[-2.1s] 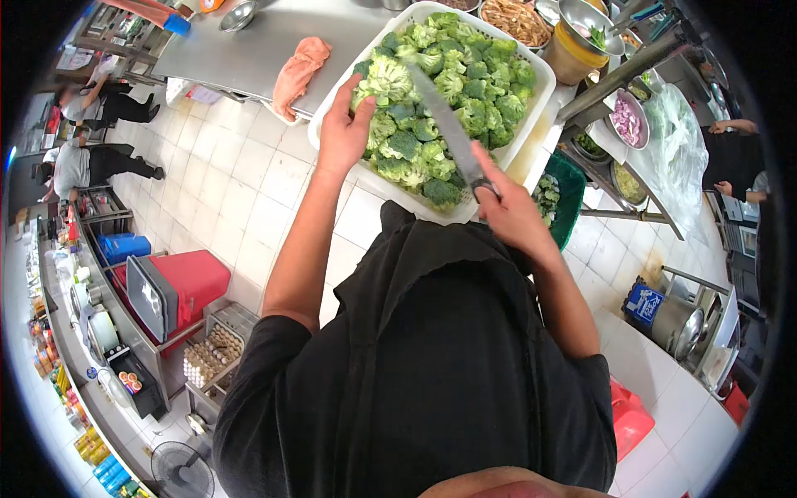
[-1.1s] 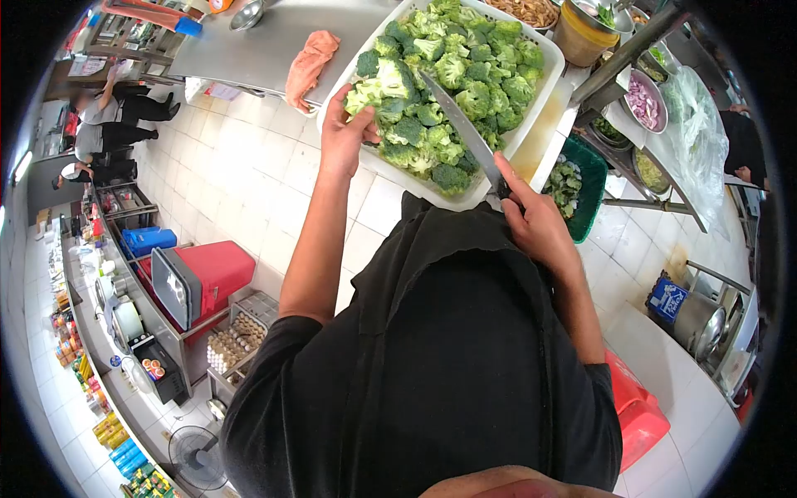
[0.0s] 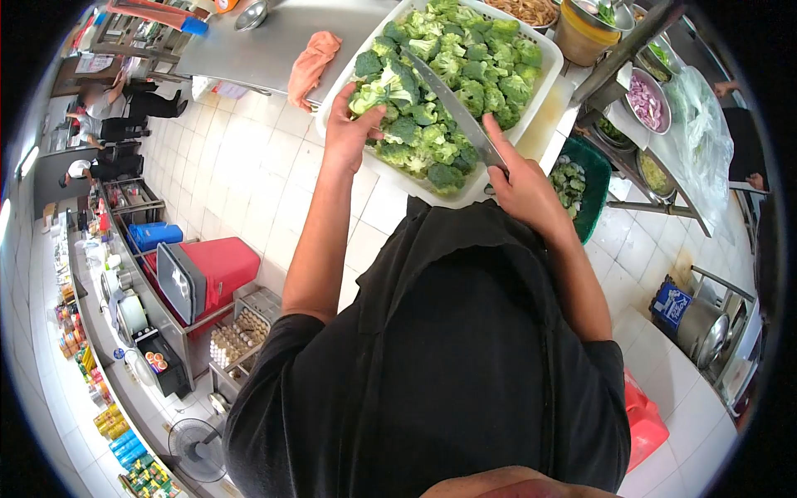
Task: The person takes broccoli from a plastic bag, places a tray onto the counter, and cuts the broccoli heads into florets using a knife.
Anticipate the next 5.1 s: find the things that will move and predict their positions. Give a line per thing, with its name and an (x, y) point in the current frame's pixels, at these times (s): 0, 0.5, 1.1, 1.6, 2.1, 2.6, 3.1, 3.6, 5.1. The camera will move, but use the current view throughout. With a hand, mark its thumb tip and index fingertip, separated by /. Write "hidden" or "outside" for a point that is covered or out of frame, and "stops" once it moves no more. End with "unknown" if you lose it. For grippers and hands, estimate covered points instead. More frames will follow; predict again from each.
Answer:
large kitchen knife with black handle: (462, 118) (448, 136) (440, 132) (437, 126) (469, 129) (443, 128) (448, 131) (472, 130) (459, 137)
left hand: (380, 102)/(358, 85) (362, 86)/(368, 89) (359, 87)/(367, 94) (363, 93)/(368, 100) (365, 89)/(362, 84) (370, 95)/(363, 86) (372, 95)/(363, 85) (366, 95)/(360, 86) (365, 105)/(359, 102)
right hand: (497, 170)/(485, 118) (506, 200)/(471, 157) (501, 198)/(464, 156) (497, 189)/(460, 144) (504, 187)/(492, 143) (505, 197)/(466, 151) (497, 193)/(460, 149) (502, 193)/(494, 142) (502, 202)/(490, 161)

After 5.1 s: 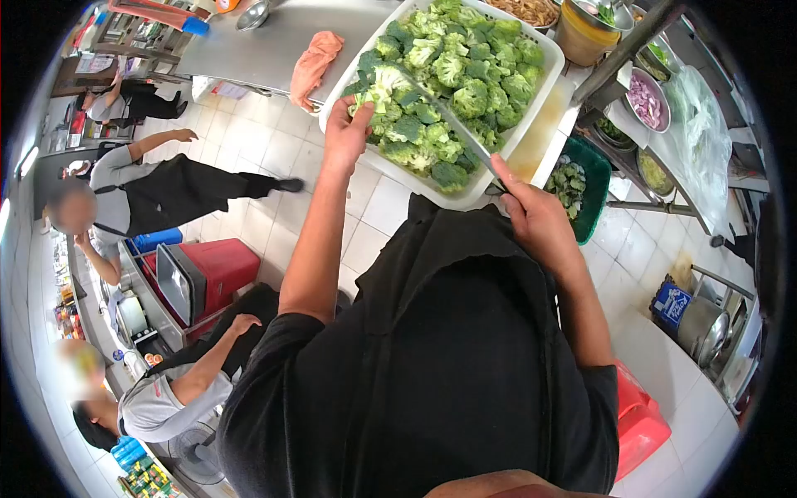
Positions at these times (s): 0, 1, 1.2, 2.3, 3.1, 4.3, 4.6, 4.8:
large kitchen knife with black handle: (464, 134) (450, 137) (424, 120) (469, 101) stops
partly cut broccoli piece: (374, 92) (375, 97) (390, 98) (354, 100) (359, 105) stops
left hand: (370, 103)/(363, 100) (370, 107)/(359, 99) (386, 109)/(375, 95) (348, 107)/(336, 93) (356, 116)/(343, 98) stops
right hand: (507, 199)/(495, 158) (493, 188)/(469, 152) (462, 163)/(439, 123) (467, 149)/(479, 108) stops

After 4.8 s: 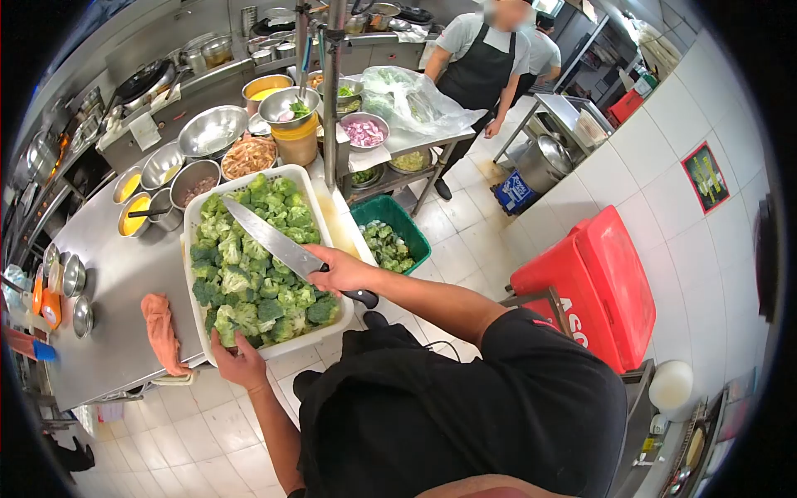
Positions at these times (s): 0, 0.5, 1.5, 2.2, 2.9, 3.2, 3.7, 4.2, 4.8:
large kitchen knife with black handle: (286, 250) (291, 253) (289, 247) (289, 248) (342, 231) (412, 231) (446, 211) (443, 208) (391, 212)
partly cut broccoli piece: (227, 325) (227, 325) (227, 324) (229, 324) (230, 326) (231, 322) (361, 211) hidden hidden
left hand: (235, 333)/(213, 329) (234, 332)/(213, 329) (237, 331)/(215, 329) (238, 330)/(216, 329) (239, 333)/(216, 329) (240, 333)/(218, 329) (361, 230)/(344, 203) (339, 223)/(321, 201) (233, 288)/(212, 285)
right hand: (310, 280)/(295, 251) (312, 280)/(296, 253) (312, 278)/(298, 251) (310, 278)/(296, 251) (348, 260)/(341, 246) (411, 255)/(410, 244) (444, 229)/(446, 226) (446, 224)/(445, 218) (414, 241)/(406, 223)

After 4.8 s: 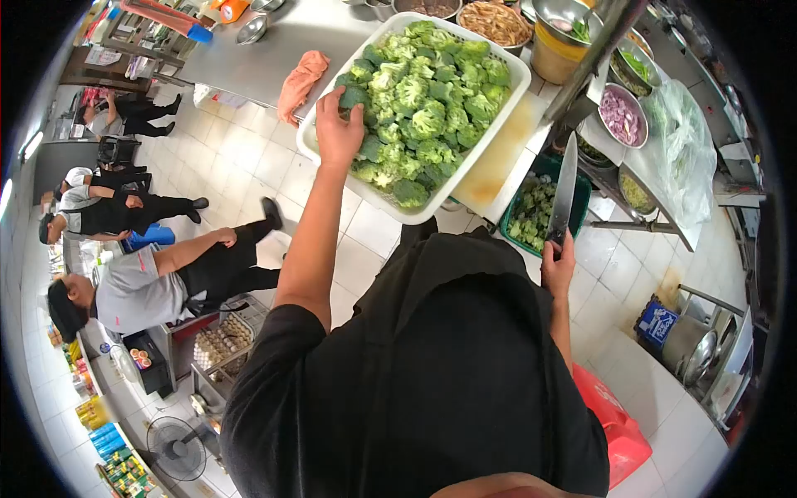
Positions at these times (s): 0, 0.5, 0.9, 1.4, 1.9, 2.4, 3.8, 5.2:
large kitchen knife with black handle: (562, 202) (541, 202) (530, 225) (623, 249) (668, 269) (665, 278) (668, 249) (666, 246)
whole broccoli head: hidden hidden hidden hidden hidden hidden (686, 134) (707, 151)
left hand: (359, 107)/(344, 89) (390, 76)/(380, 52) (377, 64)/(376, 49) (434, 76)/(434, 54) (691, 207)/(697, 198) (680, 155)/(684, 141) (673, 131)/(676, 126) (707, 151)/(711, 141)
right hand: (546, 244)/(561, 225) (522, 248)/(538, 227) (509, 272)/(529, 251) (598, 271)/(611, 259) (652, 289)/(659, 278) (649, 304)/(655, 296) (654, 281)/(661, 269) (650, 277)/(658, 266)

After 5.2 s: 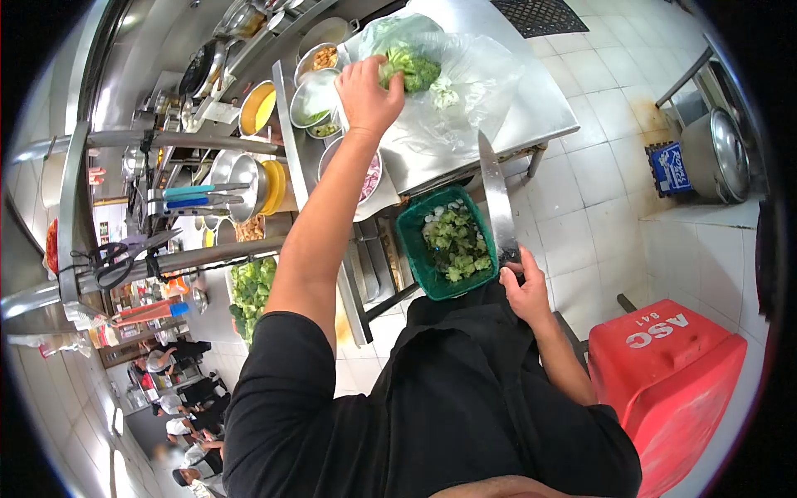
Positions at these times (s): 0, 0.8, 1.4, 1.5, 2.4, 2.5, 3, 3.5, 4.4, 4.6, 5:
large kitchen knife with black handle: (499, 212) (455, 235) (284, 375) (282, 383) (272, 377) (270, 375) (265, 374) (265, 377) (270, 378) (279, 356) (282, 352)
whole broccoli head: (407, 68) (286, 254) (250, 355) (248, 353) (245, 345) (244, 345) (242, 342) (244, 342) (247, 347) (250, 348) (247, 357)
left hand: (400, 74)/(385, 61) (269, 278)/(265, 275) (244, 366)/(251, 369) (244, 364)/(252, 367) (248, 360)/(252, 359) (247, 360)/(251, 360) (244, 356)/(247, 357) (245, 357)/(248, 357) (248, 361)/(250, 362) (248, 364)/(249, 364) (256, 374)/(251, 375)
right hand: (504, 271)/(511, 242) (470, 288)/(468, 266) (320, 394)/(297, 382) (317, 398)/(292, 391) (308, 392)/(283, 383) (307, 391)/(283, 382) (298, 389)/(276, 379) (299, 391)/(272, 380) (293, 397)/(274, 376) (299, 373)/(284, 350) (306, 371)/(288, 347)

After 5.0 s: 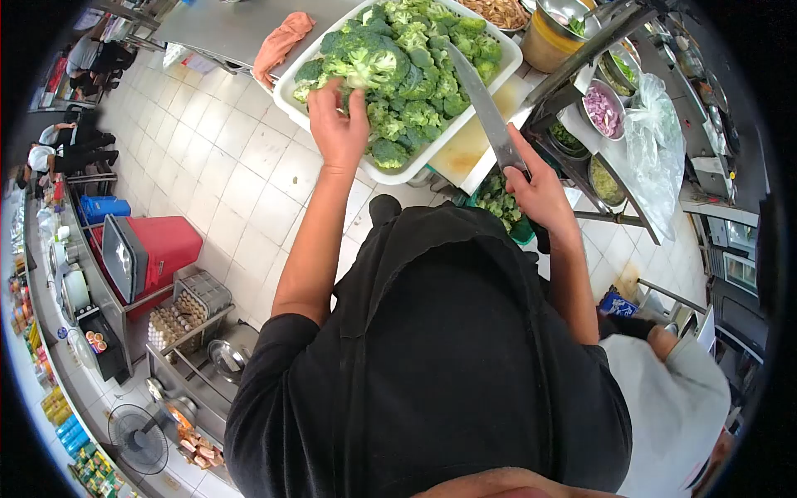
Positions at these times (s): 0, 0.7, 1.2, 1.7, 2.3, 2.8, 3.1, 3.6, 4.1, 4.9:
large kitchen knife with black handle: (492, 122) (524, 140) (596, 172) (558, 162) (454, 113) (442, 96) (438, 99) (434, 87) (428, 83) (491, 114)
whole broccoli head: (365, 62) (374, 63) (374, 63) (374, 63) (370, 57) (371, 56) (372, 56) (376, 55) (376, 51) (344, 71)
small broccoli leaf: hidden (409, 104) (552, 172) hidden hidden hidden hidden hidden hidden hidden
left hand: (360, 92)/(345, 84) (418, 100)/(414, 98) (538, 176)/(539, 170) (470, 126)/(475, 108) (378, 82)/(358, 68) (376, 81)/(356, 65) (375, 78)/(355, 64) (376, 76)/(359, 60) (378, 76)/(363, 59) (321, 68)/(310, 60)
right hand: (509, 173)/(511, 129) (533, 196)/(542, 153) (588, 218)/(605, 185) (562, 225)/(573, 184) (511, 173)/(485, 132) (517, 154)/(471, 112) (517, 158)/(468, 116) (515, 142)/(463, 105) (498, 136)/(456, 96) (519, 176)/(514, 125)

